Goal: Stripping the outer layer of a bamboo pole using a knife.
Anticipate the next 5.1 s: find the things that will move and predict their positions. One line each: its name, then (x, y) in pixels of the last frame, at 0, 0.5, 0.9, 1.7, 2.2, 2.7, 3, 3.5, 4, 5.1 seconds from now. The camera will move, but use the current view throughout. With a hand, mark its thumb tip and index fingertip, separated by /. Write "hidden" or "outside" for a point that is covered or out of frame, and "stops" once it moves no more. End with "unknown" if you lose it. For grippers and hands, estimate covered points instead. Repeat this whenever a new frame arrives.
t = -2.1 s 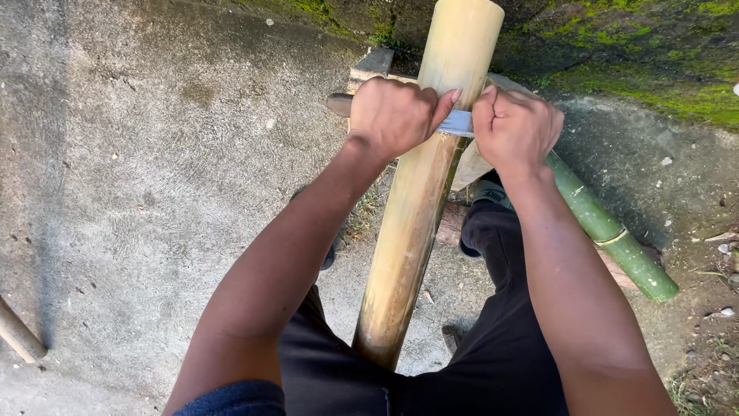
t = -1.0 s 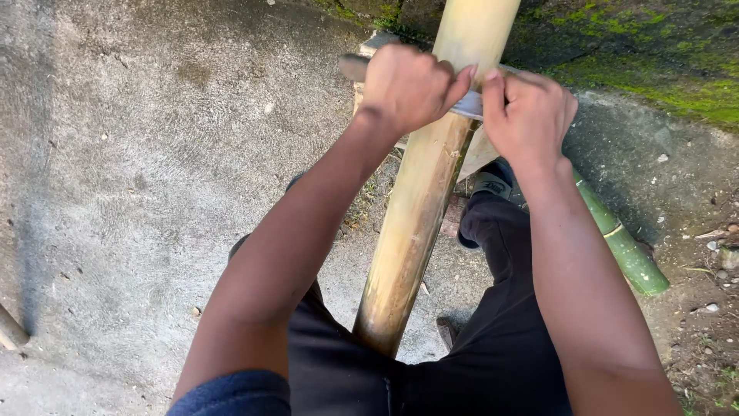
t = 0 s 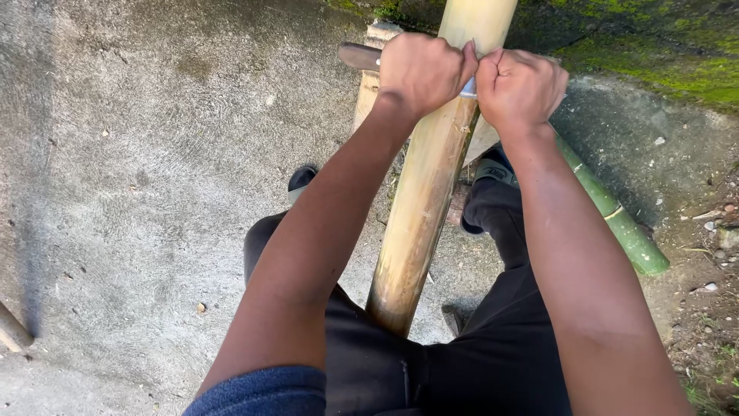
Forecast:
knife with wooden handle: (451, 81) (452, 97) (452, 113) (441, 164) (427, 213) (417, 258) (414, 261) (404, 289) (398, 313) (455, 84)
left hand: (474, 48)/(441, 79) (472, 63)/(437, 95) (469, 82)/(433, 114) (455, 136)/(425, 163) (440, 189)/(412, 212) (429, 236)/(404, 253) (426, 239)/(401, 257) (413, 269)/(391, 283) (408, 298)/(389, 305) (482, 60)/(443, 79)
right hand: (497, 51)/(498, 76) (494, 68)/(495, 92) (489, 85)/(491, 108) (476, 140)/(479, 163) (461, 199)/(464, 217) (449, 244)/(451, 259) (445, 245)/(449, 261) (433, 274)/(438, 285) (423, 295)/(429, 311) (501, 61)/(505, 82)

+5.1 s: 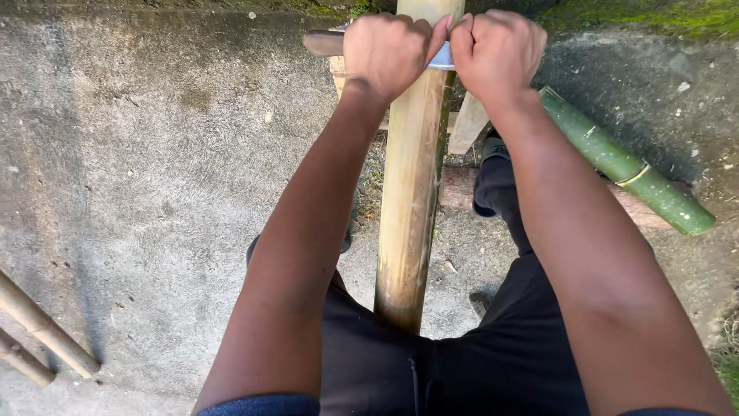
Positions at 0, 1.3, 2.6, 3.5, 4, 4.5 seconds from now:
knife with wooden handle: (426, 53) (427, 66) (426, 89) (421, 177) (412, 256) (404, 293)
left hand: (448, 21)/(414, 50) (438, 31)/(410, 64) (437, 54)/(412, 85) (427, 152)/(404, 177) (417, 234)/(399, 250) (409, 276)/(393, 289)
right hand: (469, 18)/(479, 40) (456, 29)/(464, 57) (456, 52)/(459, 78) (446, 145)/(451, 170) (434, 228)/(441, 245) (424, 267)/(432, 287)

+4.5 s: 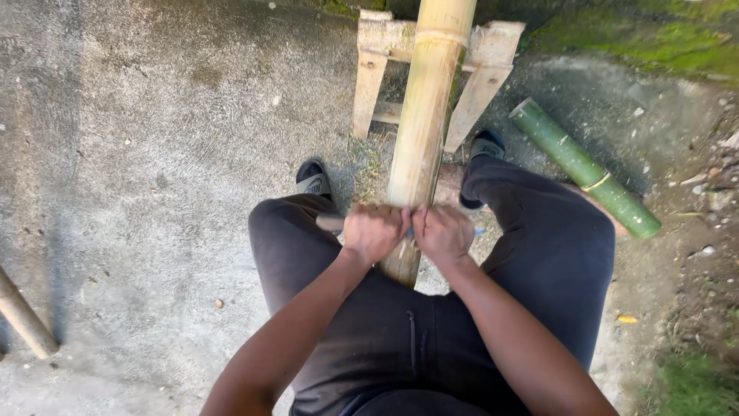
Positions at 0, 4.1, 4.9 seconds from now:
knife with wooden handle: (401, 229) (432, 54) (429, 63)
left hand: (407, 213)/(392, 226) (444, 34)/(428, 47) (442, 36)/(420, 60)
right hand: (419, 206)/(425, 226) (460, 31)/(464, 45) (460, 40)/(463, 60)

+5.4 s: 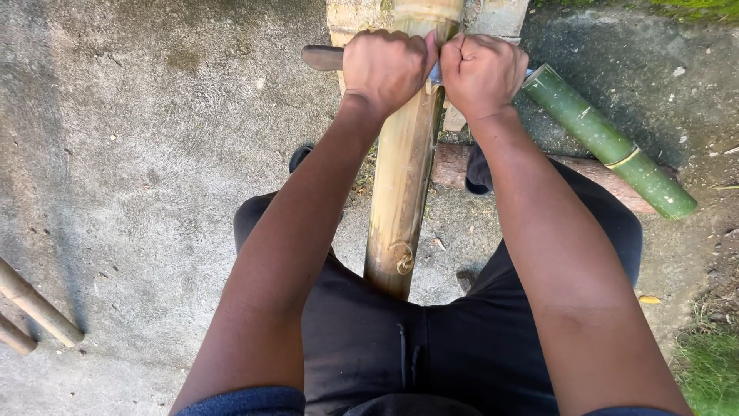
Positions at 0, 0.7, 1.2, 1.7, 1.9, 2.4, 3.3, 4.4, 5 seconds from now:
knife with wooden handle: (420, 67) (411, 145) (398, 216) (389, 271) (417, 191) (432, 22) (430, 17) (429, 24) (428, 27)
left hand: (435, 35)/(407, 63) (422, 120)/(397, 143) (408, 195)/(387, 209) (404, 260)/(379, 265) (433, 187)/(406, 182) outside/(410, 20) outside/(415, 6) outside/(418, 9) outside/(413, 15)
right hand: (457, 37)/(460, 59) (442, 114)/(448, 137) (428, 191)/(434, 208) (421, 240)/(431, 259) (453, 159)/(468, 183) outside/(481, 12) outside/(477, 4) outside/(472, 4) (469, 3)/(471, 18)

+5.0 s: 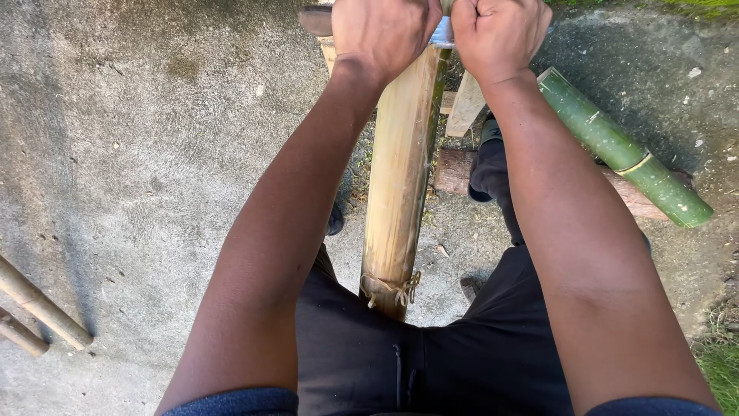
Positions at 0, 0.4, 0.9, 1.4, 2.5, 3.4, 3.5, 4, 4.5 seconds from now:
knife with wooden handle: (426, 30) (424, 33) (424, 62) (413, 139) (400, 256) (416, 40) (414, 45) (403, 152) (415, 41)
left hand: outside/(409, 18) outside/(406, 20) (434, 21)/(404, 55) (419, 113)/(392, 140) (404, 236)/(379, 249) (427, 45)/(387, 29) (428, 50)/(387, 30) (407, 159)/(373, 147) (427, 40)/(386, 33)
right hand: (469, 2)/(472, 17) (465, 2)/(471, 22) (467, 27)/(471, 47) (449, 110)/(457, 131) (417, 263)/(441, 257) (427, 56)/(453, 50) (425, 59)/(452, 56) (406, 163)/(433, 155) (428, 55)/(453, 50)

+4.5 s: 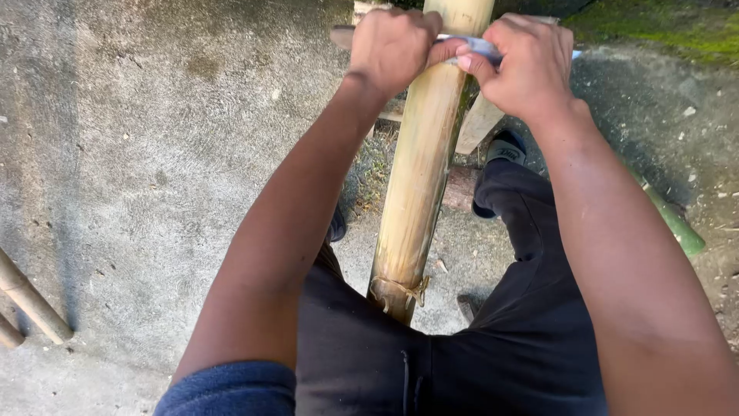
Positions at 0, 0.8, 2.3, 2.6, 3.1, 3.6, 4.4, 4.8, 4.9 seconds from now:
knife with wooden handle: (455, 47) (452, 105) (470, 34) (456, 122) (464, 94) (461, 99) (436, 190) (413, 257) (412, 267)
left hand: (467, 48)/(425, 38) (465, 113)/(419, 102) (493, 37)/(446, 18) (470, 128)/(419, 121) (483, 98)/(430, 92) (478, 102)/(429, 92) (451, 195)/(409, 190) (429, 262)/(388, 258) (427, 269)/(387, 265)
right hand: (466, 62)/(491, 60) (457, 120)/(489, 121) (490, 54)/(513, 50) (463, 136)/(491, 138) (476, 109)/(499, 109) (470, 111)/(502, 112) (448, 201)/(476, 199) (430, 265)/(452, 265) (428, 276)/(449, 274)

